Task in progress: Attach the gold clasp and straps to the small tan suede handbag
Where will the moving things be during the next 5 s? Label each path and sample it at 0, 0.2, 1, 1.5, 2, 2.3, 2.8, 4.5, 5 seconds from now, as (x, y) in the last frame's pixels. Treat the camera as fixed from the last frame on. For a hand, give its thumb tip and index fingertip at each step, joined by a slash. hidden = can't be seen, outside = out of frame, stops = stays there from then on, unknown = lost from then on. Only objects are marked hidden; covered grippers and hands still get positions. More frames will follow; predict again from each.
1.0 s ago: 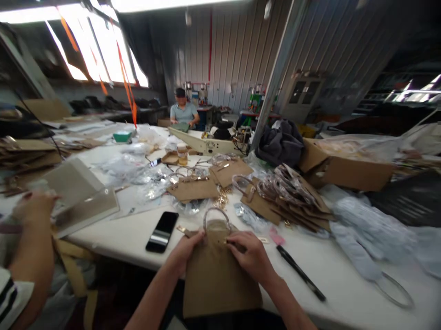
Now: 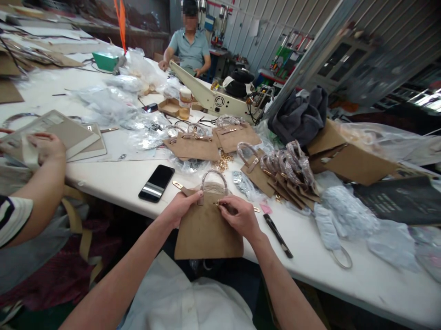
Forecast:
small tan suede handbag: (209, 227) (209, 226) (209, 227) (210, 229) (210, 229) (210, 229) (213, 231) (217, 193) (217, 234)
left hand: (206, 192)/(203, 197) (206, 192)/(205, 196) (207, 193)/(201, 200) (207, 192)/(203, 197) (208, 191)/(206, 196) (211, 192)/(207, 198) (213, 201)/(210, 199) unknown
right hand: (223, 206)/(220, 203) (221, 205)/(218, 204) (218, 205)/(215, 208) (218, 206)/(215, 211) (216, 206)/(217, 215) (216, 208)/(216, 215) (219, 211)/(212, 211) (221, 201)/(226, 193) (221, 204)/(224, 190)

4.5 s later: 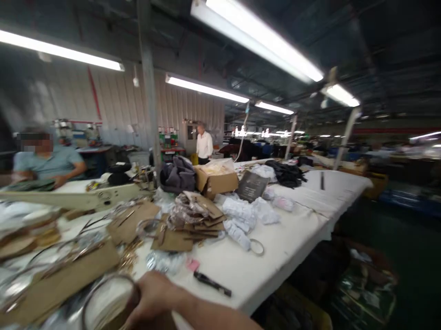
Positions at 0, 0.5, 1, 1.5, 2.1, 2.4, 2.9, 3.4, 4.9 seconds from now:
small tan suede handbag: (121, 319) outside outside outside outside outside outside outside outside
gold clasp: hidden outside outside outside (127, 326) (125, 329) (126, 329) (126, 328) hidden
right hand: (130, 324)/(136, 303) outside/(132, 302) outside/(132, 310) (142, 315)/(139, 290) (166, 291)/(160, 293) (167, 293)/(163, 291) (170, 291)/(165, 290) (171, 292)/(166, 291) (133, 261)/(131, 265)

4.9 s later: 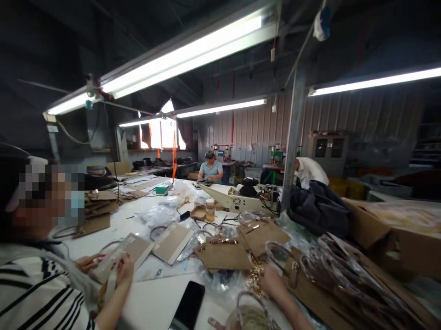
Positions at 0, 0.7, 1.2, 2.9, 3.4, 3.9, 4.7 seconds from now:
small tan suede handbag: (248, 324) outside outside (253, 326) (262, 327) outside outside
left hand: (134, 234)/(148, 244) (235, 329)/outside outside (200, 304)/(197, 267) (162, 273)/(162, 238) outside/(227, 328) (177, 243)/(180, 241)
right hand: (261, 276)/(261, 280) outside outside unknown

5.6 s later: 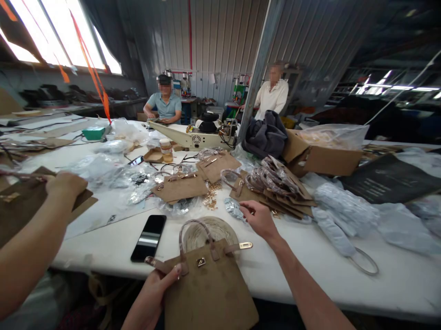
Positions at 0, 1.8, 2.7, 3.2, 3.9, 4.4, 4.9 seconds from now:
gold clasp: (201, 261) (196, 262) (208, 261) (211, 259) (213, 258) stops
left hand: (181, 265)/(187, 261) (183, 272)/(186, 262) (194, 267)/(194, 260) (198, 265)/(197, 257) (198, 263)/(197, 261) (198, 261)/(195, 259) (197, 259)/(196, 259)
right hand: (241, 207)/(239, 206) (227, 226)/(227, 224) (231, 246)/(226, 245) (233, 248)/(230, 252) (231, 249)/(230, 254) (234, 249)/(232, 254) (231, 249)/(228, 253)

